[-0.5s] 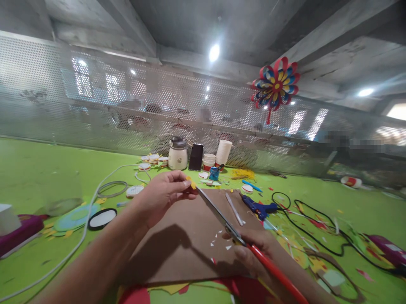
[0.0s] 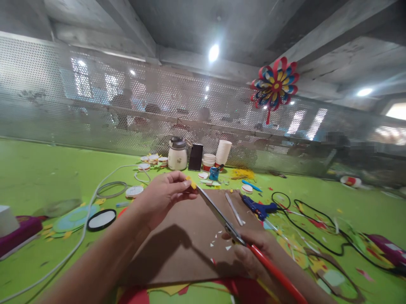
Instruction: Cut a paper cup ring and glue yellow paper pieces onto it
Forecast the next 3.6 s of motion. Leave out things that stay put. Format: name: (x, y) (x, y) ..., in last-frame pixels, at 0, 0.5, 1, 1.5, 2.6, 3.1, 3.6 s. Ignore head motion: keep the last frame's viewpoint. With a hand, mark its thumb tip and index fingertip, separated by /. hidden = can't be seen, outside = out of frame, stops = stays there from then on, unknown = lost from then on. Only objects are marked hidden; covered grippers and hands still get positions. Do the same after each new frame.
left hand: (197, 184)/(190, 187) (197, 183)/(190, 186) (196, 183)/(190, 186) (195, 184)/(188, 185) (192, 190)/(188, 190) stops

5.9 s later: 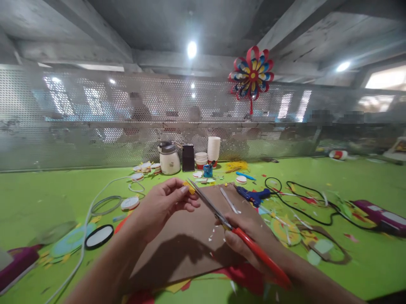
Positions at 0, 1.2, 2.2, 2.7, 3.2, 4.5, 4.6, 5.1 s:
large red-handled scissors: hidden (235, 230) (234, 230) (234, 230) (234, 231) (233, 233) (233, 233) (243, 210)
small yellow paper piece: (190, 188) (193, 190) (193, 189) (193, 189) (193, 189) (193, 195) (193, 195) (210, 215)
left hand: (195, 188)/(191, 193) (199, 189)/(194, 194) (200, 190)/(194, 194) (200, 190)/(193, 194) (196, 191)/(193, 195) (193, 194)/(192, 198) (193, 194)/(192, 199) (216, 216)/(210, 219)

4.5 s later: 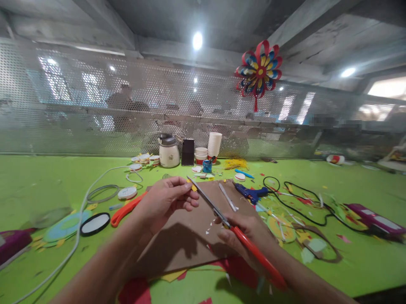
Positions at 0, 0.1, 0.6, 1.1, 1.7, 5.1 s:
large red-handled scissors: (231, 227) (231, 227) (242, 205) (238, 215) (244, 209) (233, 231)
small yellow paper piece: (193, 187) (193, 188) (210, 208) (222, 223) (221, 210) (188, 181)
left hand: (193, 187)/(193, 190) (193, 187)/(193, 191) (215, 210)/(209, 212) (222, 228)/(220, 230) (224, 213)/(220, 220) (192, 183)/(188, 188)
right hand: (217, 234)/(215, 232) (217, 234)/(215, 233) (228, 216)/(224, 200) (225, 225)/(219, 206) (226, 220)/(227, 198) (220, 235)/(213, 226)

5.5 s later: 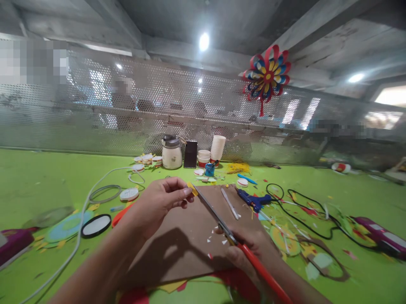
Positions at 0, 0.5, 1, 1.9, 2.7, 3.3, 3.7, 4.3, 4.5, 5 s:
large red-handled scissors: (236, 242) (237, 243) (235, 242) hidden (236, 235) (237, 205) (234, 202) (231, 210) (231, 209) (228, 220)
small yellow paper piece: (193, 189) (193, 190) (192, 190) (193, 190) (196, 193) (214, 202) (212, 209) (217, 220) (217, 219) (184, 179)
left hand: (196, 192)/(192, 195) (196, 192)/(192, 195) (197, 192)/(192, 195) (197, 192)/(192, 195) (201, 195)/(195, 198) (219, 209)/(215, 215) (214, 202)/(218, 208) (220, 224)/(217, 232) (221, 222)/(216, 229) (191, 177)/(185, 179)

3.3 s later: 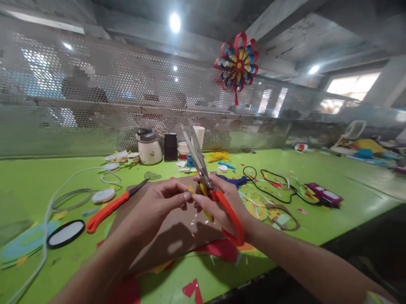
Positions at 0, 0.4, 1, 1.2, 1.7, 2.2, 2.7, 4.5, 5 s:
large red-handled scissors: (211, 189) (210, 187) (211, 194) (212, 193) (206, 203) (200, 214) (200, 215) (209, 213) (219, 241)
small yellow paper piece: (191, 190) (190, 196) (196, 206) (195, 205) (158, 172) (157, 169) (157, 170) (167, 180) (193, 197)
left hand: (195, 195)/(192, 201) (189, 190)/(195, 194) (197, 208)/(196, 216) (198, 206)/(195, 214) (165, 169)/(160, 172) (161, 171)/(156, 173) (160, 173)/(155, 174) (171, 182)/(163, 182) (198, 201)/(194, 205)
right hand: (197, 199)/(192, 182) (196, 199)/(190, 182) (201, 206)/(190, 192) (202, 205)/(190, 190) unknown

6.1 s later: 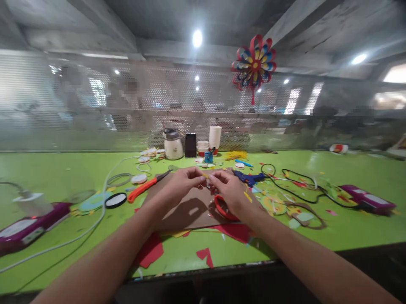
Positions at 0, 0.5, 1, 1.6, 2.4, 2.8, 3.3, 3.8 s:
small yellow paper piece: (206, 177) (206, 184) (207, 175) (205, 176) (206, 190) (208, 188) (210, 180) (210, 178)
left hand: (209, 179)/(206, 182) (207, 192)/(205, 192) (210, 180)/(208, 183) (207, 177)/(203, 180) (213, 190)/(209, 194) (214, 187)/(211, 190) (214, 185)/(211, 189) (211, 185)/(210, 187)
right hand: (207, 175)/(208, 181) (206, 187)/(207, 194) (208, 178)/(207, 184) (206, 179)/(205, 185) (207, 186)/(208, 192) (208, 182)/(210, 189) (210, 177)/(209, 182) (211, 171)/(208, 184)

